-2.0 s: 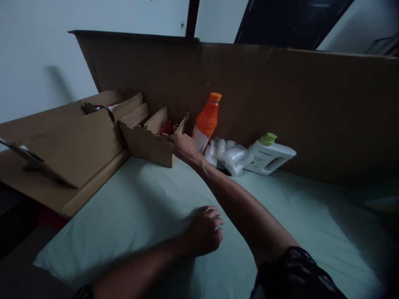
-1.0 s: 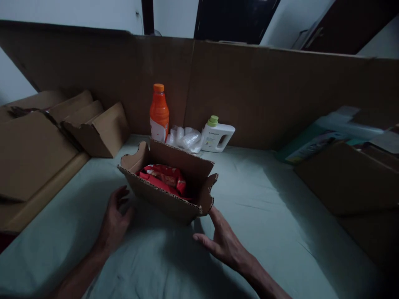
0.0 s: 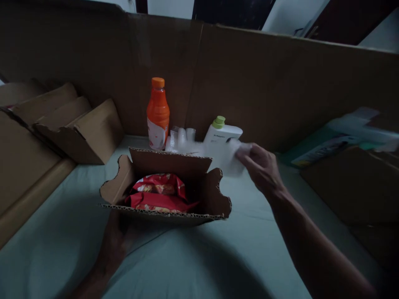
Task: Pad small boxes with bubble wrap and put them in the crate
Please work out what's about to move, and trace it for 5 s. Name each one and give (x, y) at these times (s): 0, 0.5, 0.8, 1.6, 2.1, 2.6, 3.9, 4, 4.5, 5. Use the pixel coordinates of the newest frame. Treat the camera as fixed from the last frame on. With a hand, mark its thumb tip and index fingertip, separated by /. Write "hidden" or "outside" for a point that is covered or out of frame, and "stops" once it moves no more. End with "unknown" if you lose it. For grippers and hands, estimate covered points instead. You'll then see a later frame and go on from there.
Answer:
cardboard box with red snack bag: (165, 191) (160, 195) (180, 200) (183, 202) (187, 169) stops
bubble wrap strip: (218, 155) (254, 207) (254, 207) (254, 207) (243, 194) (248, 212) (225, 273) (226, 269) (221, 285) outside
left hand: (137, 218)/(129, 198) (138, 218)/(128, 200) (155, 223)/(143, 202) (158, 216)/(145, 199) (159, 198)/(148, 180) (196, 287)/(201, 257) outside/(210, 274) (204, 293)/(208, 267) outside/(202, 276) outside
right hand: (232, 151)/(230, 152) (199, 230)/(200, 197) (218, 230)/(212, 204) (219, 235)/(216, 203) (253, 218)/(238, 195) (263, 253)/(250, 251) outside outside outside outside

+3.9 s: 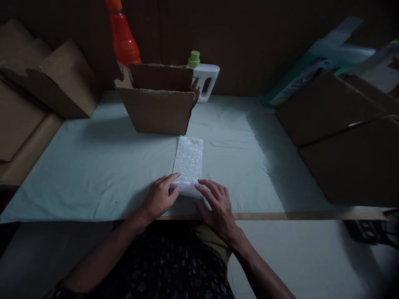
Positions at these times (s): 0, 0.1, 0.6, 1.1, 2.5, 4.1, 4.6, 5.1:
cardboard box with red snack bag: (160, 101) (160, 101) (160, 101) (160, 101) (160, 101) (165, 140) (170, 144) (160, 138)
bubble wrap strip: (188, 166) (189, 165) (185, 172) (182, 180) (181, 190) (190, 134) (189, 136) (189, 128)
left hand: (177, 186)/(182, 174) (177, 183)/(181, 171) (174, 185)/(176, 174) (171, 194)/(178, 184) (185, 198)/(184, 187) (162, 163)/(175, 162) unknown
right hand: (195, 196)/(191, 185) (193, 195)/(188, 186) (192, 199)/(190, 187) (189, 198)/(185, 188) (192, 198)/(192, 187) (196, 129)/(199, 133) (240, 112)/(237, 108) (196, 156)/(198, 143)

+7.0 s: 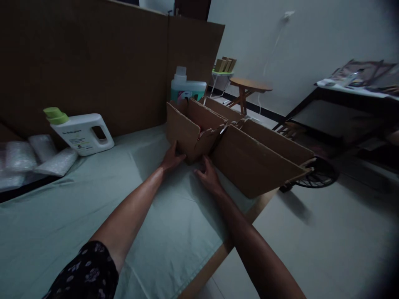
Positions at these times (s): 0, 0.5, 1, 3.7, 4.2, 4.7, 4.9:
cardboard box with clear snack bag: outside outside outside (3, 245) outside outside outside
bubble wrap strip: hidden hidden (36, 163) (36, 163) (36, 163) (111, 189) (126, 189)
left hand: (185, 155)/(177, 139) (193, 218)/(191, 198) outside/(73, 296) outside outside outside outside
right hand: (194, 169)/(199, 154) (194, 168)/(193, 167) (108, 231)/(106, 213) (116, 183)/(106, 176) (80, 259)/(77, 221) (121, 197)/(107, 181) (151, 181)/(150, 177)

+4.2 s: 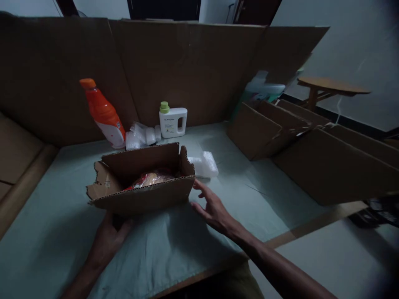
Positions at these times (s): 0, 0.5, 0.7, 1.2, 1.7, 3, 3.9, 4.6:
cardboard box with clear snack bag: (145, 183) (148, 165) (148, 165) (148, 165) (148, 164) (153, 162) stops
bubble wrap strip: (203, 165) (196, 168) (207, 171) (214, 187) (209, 183) (223, 199) stops
left hand: (131, 217)/(123, 205) (136, 201)/(127, 186) (133, 210)/(123, 195) (137, 211)/(126, 196) (141, 192)/(130, 184) (154, 220)/(151, 206) (195, 246)/(201, 235) (187, 242)/(193, 233)
right hand: (194, 202)/(192, 180) (206, 174)/(197, 161) (228, 169)/(223, 166) (241, 245)/(236, 246) (234, 189)/(234, 194) (241, 207)/(237, 204) (226, 148)/(225, 149) unknown

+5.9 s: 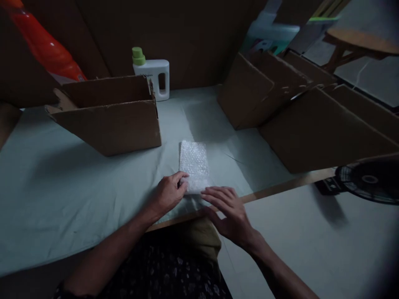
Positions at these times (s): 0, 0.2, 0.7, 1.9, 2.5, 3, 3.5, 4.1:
bubble wrap strip: (194, 168) (194, 167) (190, 177) (176, 185) (167, 186) (108, 88) (101, 100) (94, 112)
left hand: (185, 182)/(189, 177) (186, 179)/(187, 169) (180, 191)/(185, 185) (178, 196)/(180, 185) (125, 161)/(115, 142) (81, 143)/(85, 134) (79, 134)/(81, 126) (101, 144)/(88, 129)
right hand: (209, 202)/(201, 194) (201, 193)/(193, 186) (205, 194)/(200, 187) (187, 193)/(185, 188) (175, 179)/(175, 180) (102, 79)/(99, 76) unknown

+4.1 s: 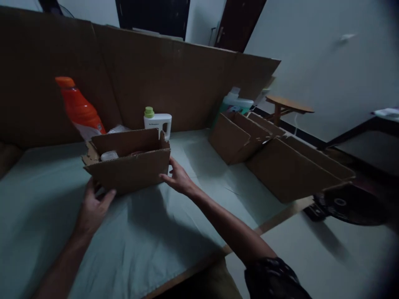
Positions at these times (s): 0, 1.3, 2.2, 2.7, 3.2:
cardboard box with clear snack bag: (130, 163) (282, 185) (256, 173) stops
left hand: (112, 186)/(99, 172) (253, 201)/(244, 176) (232, 278)/(237, 262) outside unknown
right hand: (161, 174)/(162, 155) (284, 227)/(297, 213) (194, 211)/(188, 207) (158, 213)/(153, 205) unknown

